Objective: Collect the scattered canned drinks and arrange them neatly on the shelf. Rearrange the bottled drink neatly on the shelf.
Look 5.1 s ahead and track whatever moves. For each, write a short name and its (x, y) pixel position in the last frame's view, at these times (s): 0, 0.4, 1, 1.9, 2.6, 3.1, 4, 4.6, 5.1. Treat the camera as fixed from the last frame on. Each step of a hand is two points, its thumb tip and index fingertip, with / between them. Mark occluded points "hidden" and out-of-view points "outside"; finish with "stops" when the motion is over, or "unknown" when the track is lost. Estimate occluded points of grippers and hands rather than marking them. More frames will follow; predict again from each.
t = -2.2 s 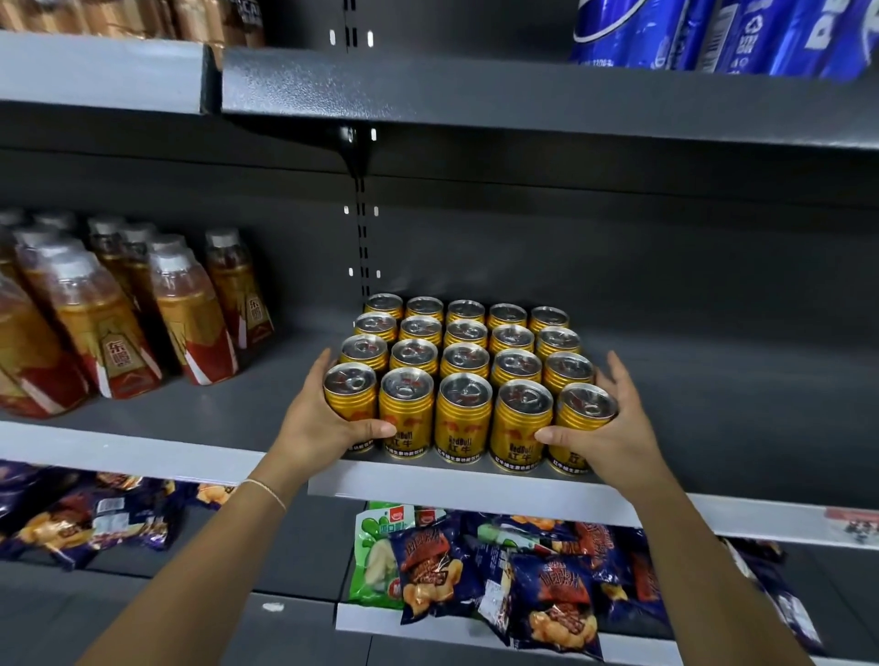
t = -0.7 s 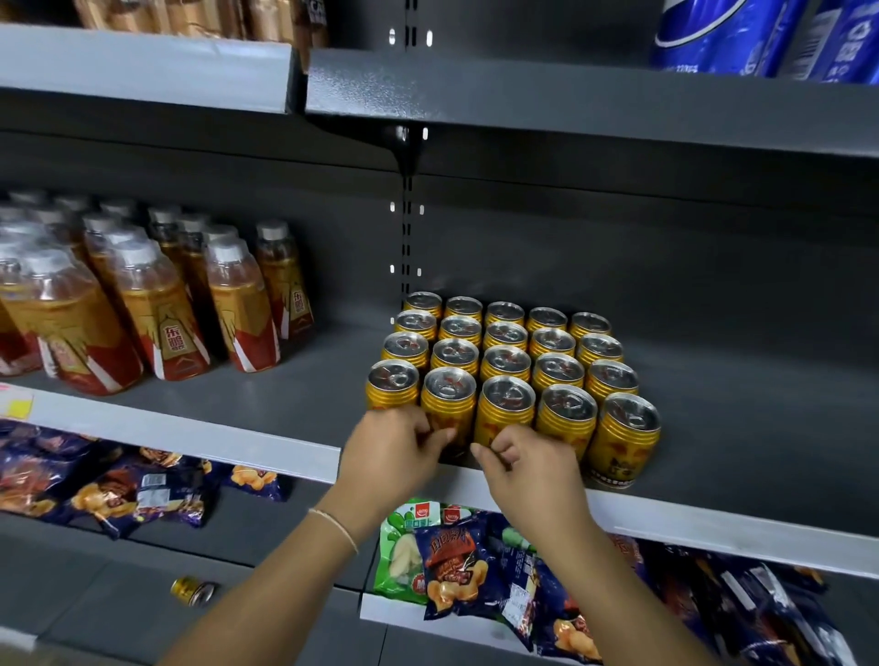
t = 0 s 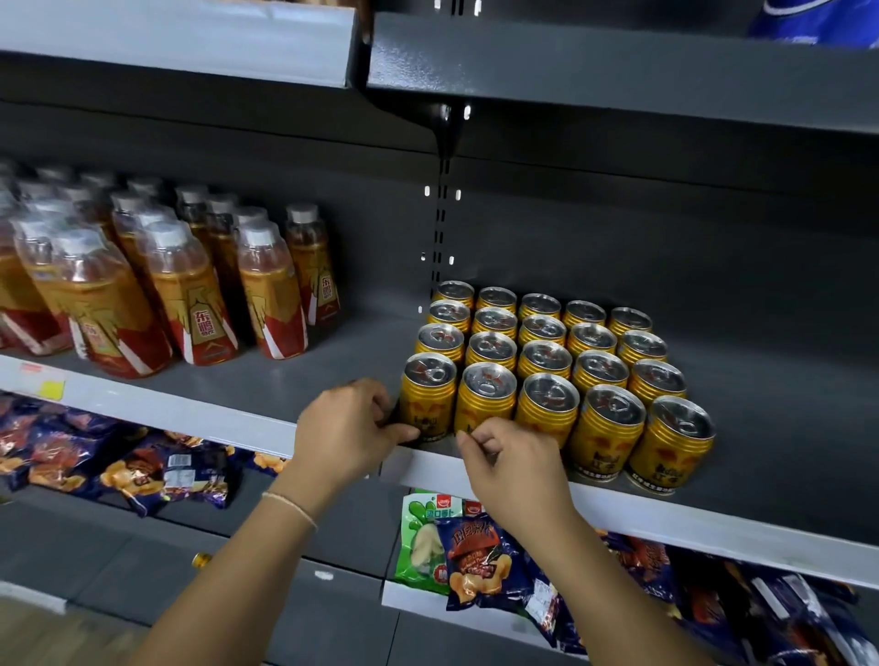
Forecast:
amber drink bottle with clear cap: (271, 291) (271, 291) (271, 291) (271, 291) (271, 291) (271, 291) (311, 306) (356, 277) (360, 262)
left hand: (418, 424)/(384, 412) (422, 421)/(396, 399) (437, 422)/(422, 373) (549, 447)/(522, 446) (428, 408)/(432, 408) (215, 341)/(221, 313) (273, 361)/(306, 330) (311, 343)/(343, 312) (298, 340)/(318, 312)
right hand: (461, 432)/(474, 454) (460, 429)/(473, 449) (455, 429)/(463, 439) (660, 454)/(683, 475) (508, 415)/(510, 421) (263, 359)/(283, 330) (321, 357)/(343, 320) (353, 313)/(395, 309) (368, 303)/(403, 301)

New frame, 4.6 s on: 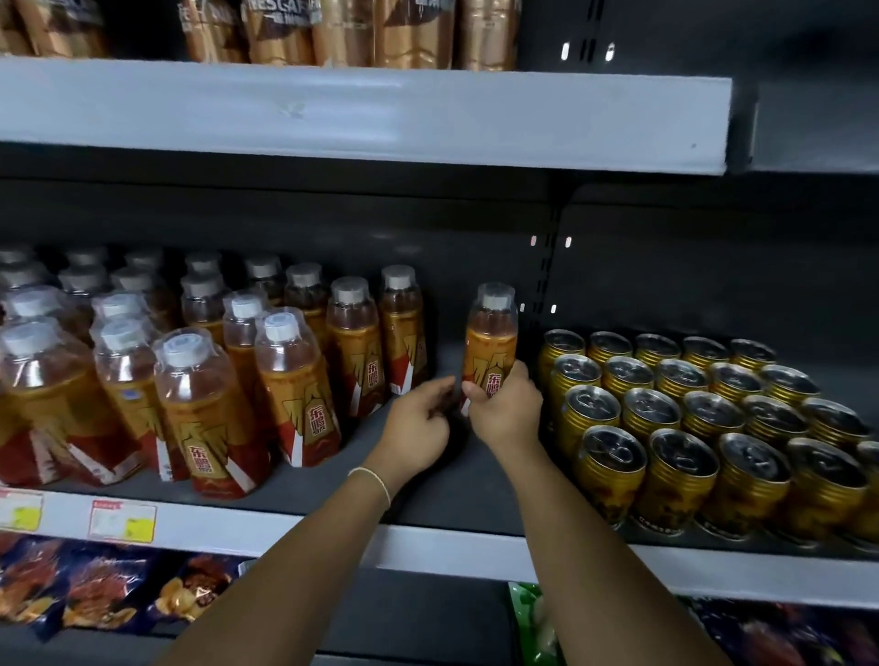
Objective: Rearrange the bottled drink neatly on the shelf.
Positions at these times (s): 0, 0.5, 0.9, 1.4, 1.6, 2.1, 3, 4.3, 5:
amber drink bottle with clear cap: (489, 346) (488, 329) (486, 328) (476, 305) stops
amber drink bottle with clear cap: (402, 331) (402, 331) (402, 331) (402, 331) (406, 322) (444, 364) (489, 362) (471, 345) (471, 345)
amber drink bottle with clear cap: (356, 346) (356, 346) (356, 346) (356, 346) (356, 346) (356, 346) (356, 346) (348, 340) (398, 380)
left hand: (432, 424)/(462, 383) (415, 422)/(429, 386) (415, 419)/(424, 380) (387, 410)/(366, 350) (389, 408)/(369, 349) (406, 415)/(402, 358) (438, 432)/(466, 381) (339, 425)/(339, 369) (367, 433)/(390, 396)
right hand: (466, 382)/(506, 370) (469, 365)/(503, 357) (470, 363)/(506, 354) (400, 365)/(422, 330) (397, 365)/(409, 337) (421, 402)/(458, 368) (471, 410)/(506, 385) (353, 390)/(377, 350) (385, 429)/(423, 411)

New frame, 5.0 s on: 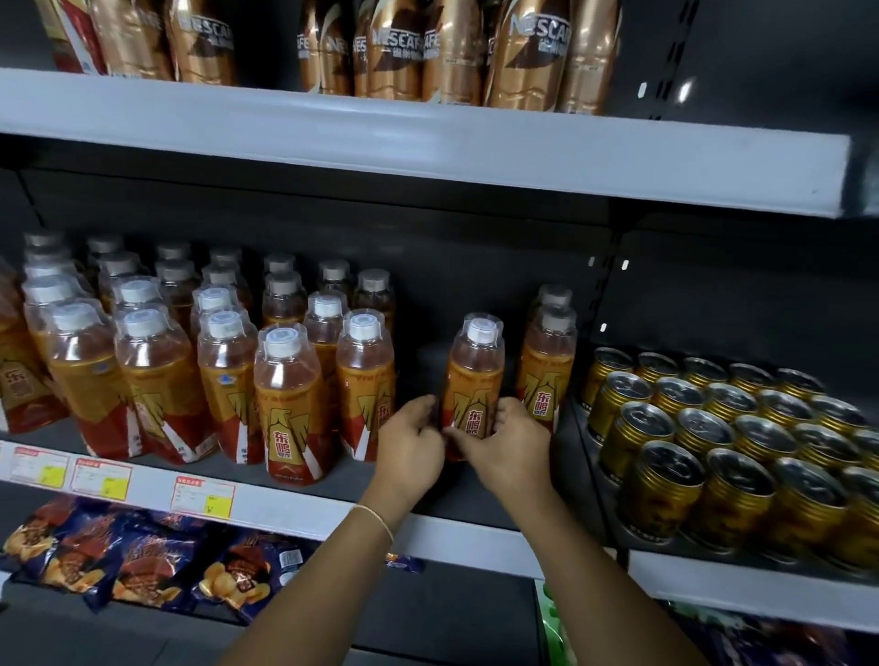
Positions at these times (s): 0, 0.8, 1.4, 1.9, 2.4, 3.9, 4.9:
amber drink bottle with clear cap: (472, 383) (560, 407) (559, 406) (555, 402) (555, 402) (555, 402) (547, 366)
amber drink bottle with clear cap: (365, 384) (365, 384) (365, 384) (365, 384) (387, 391) (564, 444) (560, 440)
left hand: (428, 433)/(451, 399) (494, 453)/(525, 422) (501, 451)/(532, 419) (394, 432)/(410, 413) (351, 447)/(366, 431) (537, 440)/(542, 458) (515, 354)/(564, 372)
right hand: (444, 431)/(479, 416) (523, 449)/(572, 413) (524, 446)/(567, 415) (421, 458)/(434, 423) (361, 442)/(403, 409) (535, 495)/(582, 447) (532, 485)/(591, 443)

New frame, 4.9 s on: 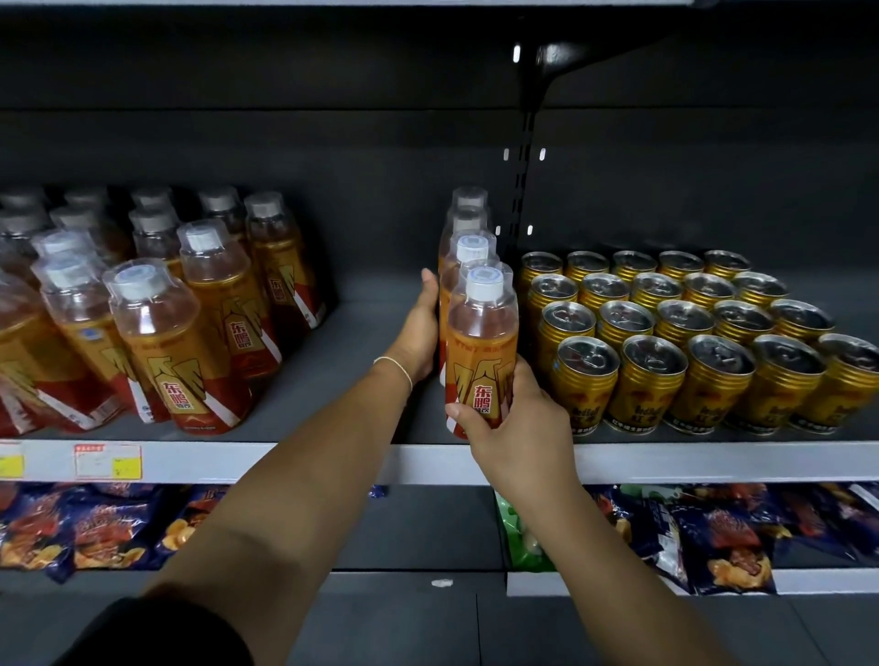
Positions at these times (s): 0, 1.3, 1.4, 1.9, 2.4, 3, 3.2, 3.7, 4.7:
amber drink bottle with clear cap: (460, 275) (470, 272) (470, 271) (469, 269) (472, 268) (473, 266) (475, 265) (472, 296) (472, 296)
amber drink bottle with clear cap: (481, 350) (491, 349) (489, 350) (489, 355) (489, 355) (488, 355) (489, 353) (491, 354) (499, 351)
left hand: (431, 269)/(485, 281) (448, 266)/(489, 273) (449, 267)/(490, 275) (441, 255)/(491, 264) (453, 264)/(493, 277) (439, 279)/(488, 291) (445, 280)/(492, 294) (440, 304)/(492, 319) (225, 310)/(250, 307)
right hand: (449, 398)/(511, 349) (462, 393)/(518, 348) (460, 397)/(520, 349) (540, 224)/(512, 247) (520, 223)/(475, 263) (518, 249)/(479, 278) (515, 258)/(477, 283) (551, 289)/(512, 316) (306, 351)/(304, 321)

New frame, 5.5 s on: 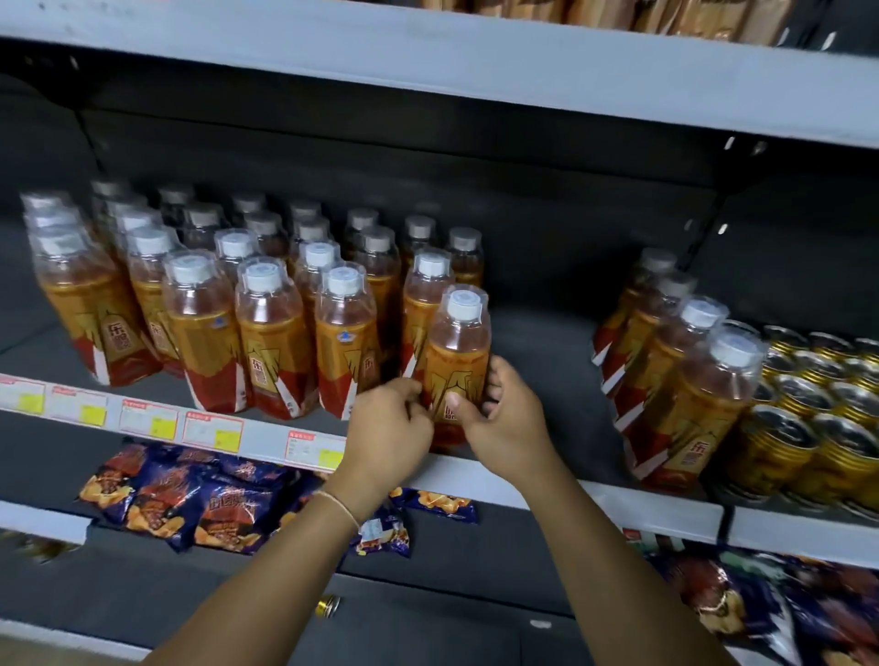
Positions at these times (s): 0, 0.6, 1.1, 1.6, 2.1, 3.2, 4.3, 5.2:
amber drink bottle with clear cap: (455, 364) (538, 320) (541, 297) (539, 296) (548, 256) stops
amber drink bottle with clear cap: (423, 305) (423, 305) (423, 305) (423, 305) (428, 312) (543, 336) (550, 315) (549, 289)
amber drink bottle with clear cap: (466, 261) (466, 261) (466, 261) (466, 261) (466, 261) (466, 261) (466, 261) (456, 294)
left hand: (406, 404)/(426, 400) (483, 371)/(500, 353) (475, 370)/(498, 357) (464, 358)/(478, 337) (433, 379)/(437, 360) (518, 381)/(518, 362) (516, 363)/(511, 349) (421, 373)/(412, 331)
right hand: (448, 399)/(460, 364) (521, 347)/(559, 328) (525, 322)/(551, 317) (518, 323)/(558, 311) (441, 312)/(451, 309) (525, 376)/(548, 343) (526, 353)/(553, 335) (448, 319)/(476, 301)

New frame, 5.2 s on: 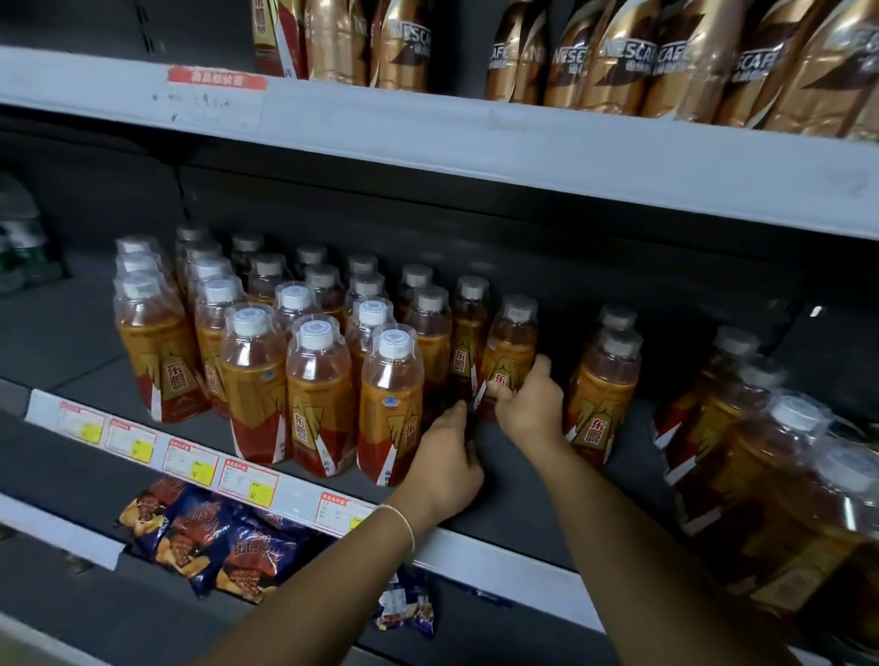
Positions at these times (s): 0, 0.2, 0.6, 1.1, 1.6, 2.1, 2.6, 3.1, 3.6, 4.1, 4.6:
amber drink bottle with clear cap: (507, 357) (505, 374) (553, 422) (605, 435) stops
amber drink bottle with blue sticker: (389, 406) (389, 406) (389, 406) (389, 406) (389, 406) (389, 406) (399, 414) (509, 454) (599, 483) (612, 482) (611, 481)
left hand: (464, 440)/(458, 393) (473, 445)/(465, 396) (528, 483)/(530, 440) (580, 499)/(580, 454) (580, 492)/(576, 450) (441, 432)/(450, 413) (352, 451)/(369, 429) (453, 481)/(490, 467) (537, 505)/(575, 482) (552, 493)/(585, 478) (553, 419)/(557, 414)
right hand: (496, 382)/(527, 365) (494, 402)/(529, 373) (533, 457)/(566, 411) (595, 470)/(617, 446) (600, 469)/(621, 452) (459, 461)/(470, 429) (375, 467)/(409, 413) (494, 507)/(518, 469) (566, 538)/(602, 487) (580, 531)/(622, 480) (584, 534)/(630, 482)

